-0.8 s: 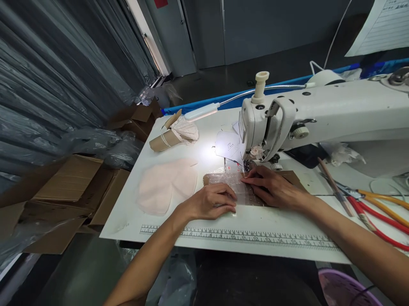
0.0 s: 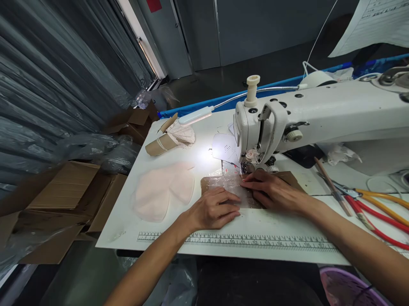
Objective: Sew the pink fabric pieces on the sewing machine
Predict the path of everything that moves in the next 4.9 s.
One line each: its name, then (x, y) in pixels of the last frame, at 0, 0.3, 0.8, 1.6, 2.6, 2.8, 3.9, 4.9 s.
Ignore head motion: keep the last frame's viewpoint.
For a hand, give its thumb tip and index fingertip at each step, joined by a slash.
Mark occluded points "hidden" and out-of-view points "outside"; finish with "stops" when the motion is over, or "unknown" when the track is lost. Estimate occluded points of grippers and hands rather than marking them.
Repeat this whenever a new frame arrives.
left hand: (239, 216)/(239, 212) (243, 219)/(244, 210) (236, 215)/(238, 212) (239, 215)/(238, 214) (240, 190)/(239, 187) (242, 186)/(239, 180) (240, 181)/(239, 175) (241, 183)/(240, 171)
right hand: (253, 193)/(238, 187) (255, 193)/(241, 189) (253, 192)/(237, 186) (255, 186)/(242, 182) (257, 198)/(244, 198) (257, 196)/(242, 196) (255, 194)/(242, 187) (256, 192)/(240, 183)

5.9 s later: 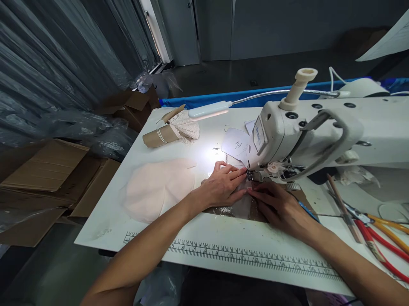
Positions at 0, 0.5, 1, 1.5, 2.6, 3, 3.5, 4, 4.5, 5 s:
sheer pink fabric piece: (240, 198) (239, 199) (240, 197) (241, 188) (242, 183) (241, 180) stops
left hand: (248, 191)/(248, 179) (247, 192)/(248, 179) (249, 192)/(248, 179) (247, 199)/(247, 193) (248, 186)/(245, 172) (243, 200)/(245, 196) (245, 202)/(242, 201) (245, 196)/(246, 197) (249, 205)/(247, 203) (248, 207)/(246, 205)
right hand: (262, 203)/(247, 193) (261, 202)/(248, 193) (261, 204)/(247, 195) (261, 203)/(247, 191) (269, 193)/(257, 184) (272, 187)/(261, 185) (266, 189)/(258, 188) (263, 189)/(252, 179) (261, 192)/(249, 182) (262, 195)/(249, 185)

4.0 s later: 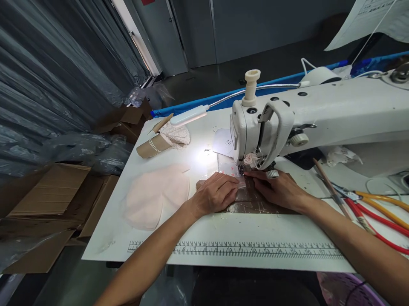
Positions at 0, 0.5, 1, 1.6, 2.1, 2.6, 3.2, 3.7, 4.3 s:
sheer pink fabric piece: (233, 176) (233, 175) (233, 175) (230, 172) (230, 172) (229, 168) (228, 164) (227, 161) (228, 155)
white paper pattern with handwriting: (224, 142) (224, 142) (224, 142) (224, 142) (224, 142) (224, 142) (224, 142) (224, 142) (226, 134)
left hand: (237, 191)/(238, 191) (242, 199)/(240, 197) (242, 202)/(241, 200) (239, 208)/(239, 199) (239, 208)/(240, 195) (240, 204)/(241, 184) (240, 200)/(239, 177) (241, 198)/(238, 176) (233, 166)/(232, 161)
right hand: (255, 182)/(244, 174) (254, 185)/(242, 177) (255, 188)/(242, 181) (255, 191)/(243, 184) (255, 191)/(243, 181) (256, 191)/(243, 183) (261, 183)/(251, 176) unknown

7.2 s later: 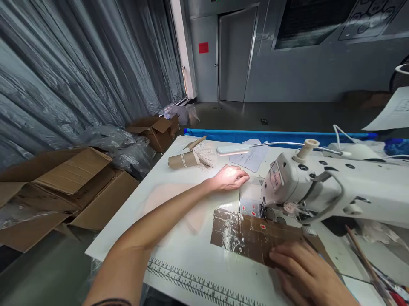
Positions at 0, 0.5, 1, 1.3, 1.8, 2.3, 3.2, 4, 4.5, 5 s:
sheer pink fabric piece: hidden hidden hidden hidden hidden (178, 209) (168, 214) (223, 244) (249, 233) (254, 233)
blue thread snips: (313, 247) (325, 273) (351, 279) stops
left hand: (246, 179)/(244, 181) (235, 173)/(229, 171) (233, 169)/(234, 170) (230, 169)/(230, 165) (232, 173)/(231, 175) (240, 172)/(240, 173) (170, 186)/(171, 184) (227, 249)/(227, 250) (251, 226)/(248, 220) (245, 210)/(237, 211)
right hand: (283, 278)/(270, 262) (313, 239)/(305, 233) unknown

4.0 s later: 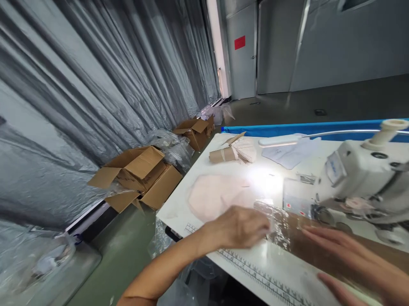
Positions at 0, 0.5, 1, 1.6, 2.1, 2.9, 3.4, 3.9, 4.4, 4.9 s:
sheer pink fabric piece: (263, 233) (295, 231) (301, 231) (299, 228) (307, 224) (295, 231) (293, 226) (289, 226) (294, 232) (291, 233)
left hand: (268, 233)/(269, 236) (298, 220)/(294, 214) (290, 201)/(280, 202) (292, 203)/(287, 198) (302, 188)/(303, 192) (306, 233)/(297, 213) (294, 223)/(288, 206) (282, 219)/(284, 202) (295, 258)/(297, 263) (297, 259)/(296, 259)

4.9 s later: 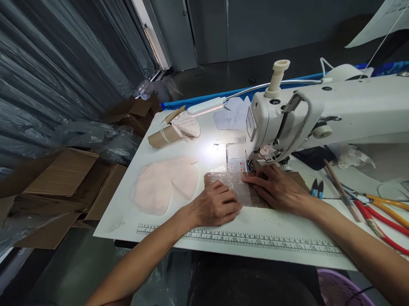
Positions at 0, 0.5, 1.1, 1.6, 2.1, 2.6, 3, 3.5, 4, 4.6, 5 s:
sheer pink fabric piece: (236, 190) (236, 188) (236, 189) (236, 188) (239, 188) (241, 189) (240, 189) (241, 190) (241, 190) (242, 184) (242, 182)
left hand: (238, 211)/(239, 211) (237, 208)/(239, 207) (238, 208)/(239, 207) (239, 215)/(241, 207) (246, 186)/(245, 176) (246, 179)/(247, 169) (247, 180)/(247, 169) (248, 181)/(247, 170) (249, 180)/(247, 171) (247, 185)/(247, 178) (250, 181)/(246, 173)
right hand: (255, 189)/(242, 180) (262, 188)/(246, 181) (262, 193)/(246, 187) (263, 197)/(245, 191) (262, 197)/(245, 189) (260, 190)/(247, 181) (260, 189)/(248, 181) (261, 189)/(248, 183) (261, 191)/(250, 184) (262, 190)/(249, 179) (261, 189)/(251, 176)

